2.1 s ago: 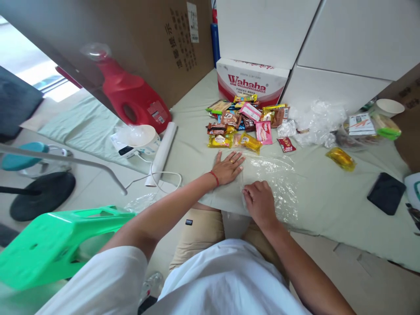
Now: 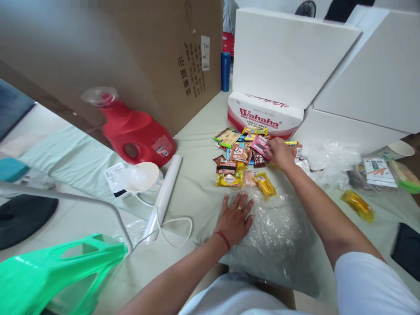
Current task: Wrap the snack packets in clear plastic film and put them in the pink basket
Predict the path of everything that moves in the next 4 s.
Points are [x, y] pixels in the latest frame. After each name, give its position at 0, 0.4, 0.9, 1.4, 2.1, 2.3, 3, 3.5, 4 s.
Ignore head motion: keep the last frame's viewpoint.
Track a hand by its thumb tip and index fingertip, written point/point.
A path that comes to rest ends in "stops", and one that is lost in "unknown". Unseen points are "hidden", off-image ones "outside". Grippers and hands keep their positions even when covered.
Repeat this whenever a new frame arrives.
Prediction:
pink snack packets: [261, 146] [260, 144] [279, 193] [263, 226] [268, 226] [268, 226] [268, 226] [272, 225] [270, 231]
clear plastic film sheet: [270, 234] [270, 232] [276, 245] [269, 245] [271, 240] [273, 241] [271, 220] [272, 222] [270, 228]
left hand: [253, 217]/[254, 201] [252, 217]/[254, 201] [253, 216]/[254, 201] [251, 215]/[254, 200] [235, 275]/[239, 266] [236, 255]/[239, 257] [239, 216]/[249, 211] [258, 234]/[270, 225] [254, 231]/[269, 226]
right hand: [266, 148]/[266, 146] [260, 156]/[265, 141] [278, 205]/[277, 186] [272, 237]/[265, 215] [299, 292]/[289, 277] [306, 276]/[295, 274] [275, 199]/[276, 190] [277, 201]/[273, 203] [281, 238]/[266, 228]

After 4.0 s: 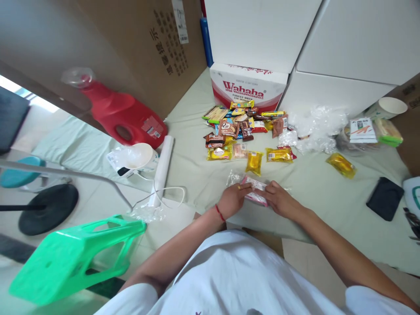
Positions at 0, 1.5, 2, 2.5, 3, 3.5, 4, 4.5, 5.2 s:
pink snack packets: [256, 192] [253, 192] [251, 192] [258, 193] [260, 194] [261, 193] [395, 169] [391, 162] [385, 152]
clear plastic film sheet: [256, 190] [251, 190] [251, 192] [267, 196] [262, 195] [265, 194] [400, 169] hidden hidden
wrapped white snack pack: [362, 131] [362, 131] [362, 131] [362, 131] [362, 131] [362, 131] [362, 131] [362, 131] [371, 123]
left hand: [243, 194]/[256, 189] [234, 179]/[228, 187] [233, 184]/[234, 186] [252, 193]/[255, 190] [255, 195]/[250, 188] [265, 215]/[266, 203] [220, 190]/[223, 189] [223, 192]/[227, 192] [224, 191]/[228, 191]
right hand: [265, 197]/[252, 190] [264, 202]/[252, 199] [261, 205]/[251, 201] [284, 185]/[278, 177] [274, 198]/[273, 199] [265, 197]/[262, 188] [398, 170]/[397, 166] unknown

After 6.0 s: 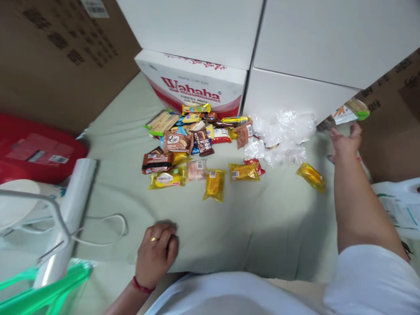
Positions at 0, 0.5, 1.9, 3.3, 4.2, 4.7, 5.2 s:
clear plastic film sheet: [255, 150] [257, 150] [217, 222] [203, 228] [215, 230] [193, 241] [203, 243]
left hand: [172, 234]/[177, 233] [171, 238]/[178, 237] [197, 234]/[193, 230] [183, 230]/[187, 234] [173, 220]/[175, 223] [133, 221]/[142, 224] [193, 220]/[187, 223]
right hand: [335, 136]/[348, 121] [272, 157]/[267, 152] [227, 225]/[229, 220] [211, 226]/[219, 217] [238, 236]/[244, 230] [236, 253]/[226, 250] [240, 293]/[226, 307]

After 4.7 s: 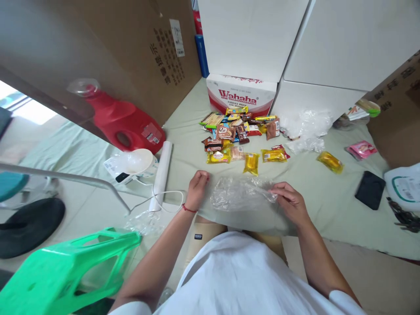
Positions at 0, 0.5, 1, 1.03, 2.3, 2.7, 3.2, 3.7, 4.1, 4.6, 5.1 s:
clear plastic film sheet: [241, 193] [246, 198] [255, 197] [254, 197] [262, 200] [255, 200] [256, 203] [254, 203] [252, 203] [247, 203] [252, 200]
yellow cake packet: [251, 163] [251, 163] [251, 163] [251, 163] [251, 163] [251, 163] [251, 163] [251, 163] [256, 165] [274, 154] [274, 154]
yellow cake packet: [274, 155] [274, 155] [274, 155] [274, 155] [274, 155] [274, 155] [274, 155] [274, 155] [280, 154] [299, 149] [299, 149]
left hand: [207, 173]/[209, 179] [238, 184]/[233, 186] [223, 185]/[219, 192] [224, 185]/[220, 192] [244, 198]/[250, 190] [241, 201]/[242, 188] [235, 200]/[236, 195] [240, 191]/[240, 178] [240, 188]/[239, 178] [239, 186]/[240, 174] [241, 180]/[241, 169]
right hand: [276, 195]/[269, 192] [281, 214]/[271, 224] [306, 190]/[298, 190] [304, 190]/[296, 188] [311, 215]/[306, 219] [267, 217]/[261, 203] [283, 206]/[282, 216] [279, 181]/[275, 175] [259, 165]/[250, 162] [232, 156]/[239, 145] unknown

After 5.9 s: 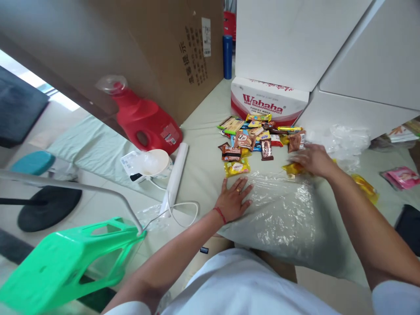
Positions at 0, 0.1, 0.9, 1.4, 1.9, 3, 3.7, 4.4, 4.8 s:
clear plastic film sheet: [279, 214] [275, 210] [267, 206] [263, 203] [275, 206] [269, 216] [270, 221] stops
green-edged cracker packets: [232, 125] [232, 125] [228, 106] [219, 126] [265, 147] [261, 203] [264, 207] stops

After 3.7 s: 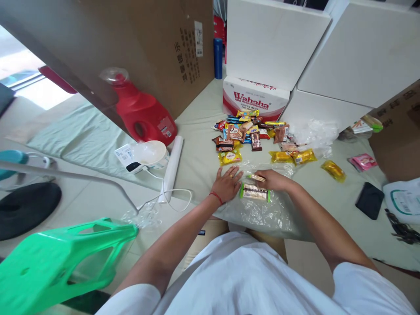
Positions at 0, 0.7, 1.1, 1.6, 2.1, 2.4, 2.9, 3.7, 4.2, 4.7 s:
clear plastic film sheet: [261, 201] [260, 200] [260, 200] [261, 200] [261, 201] [261, 197] [263, 196] [269, 191] [261, 184] [259, 177]
left hand: [241, 183]/[244, 173] [241, 182]/[244, 173] [240, 183]/[244, 173] [240, 183]/[244, 174] [241, 183]/[245, 173] [241, 183]/[244, 173] [232, 202]/[246, 192] [250, 201]/[260, 183] [238, 178]/[236, 181] [238, 176]/[232, 162]
right hand: [261, 185]/[258, 182] [255, 200]/[249, 183] [260, 187]/[256, 180] [252, 190]/[251, 178] [261, 196]/[257, 182] [258, 192]/[253, 177] [276, 228]/[279, 206] [285, 216]/[277, 215] [285, 183]/[283, 186] [261, 164]/[261, 157]

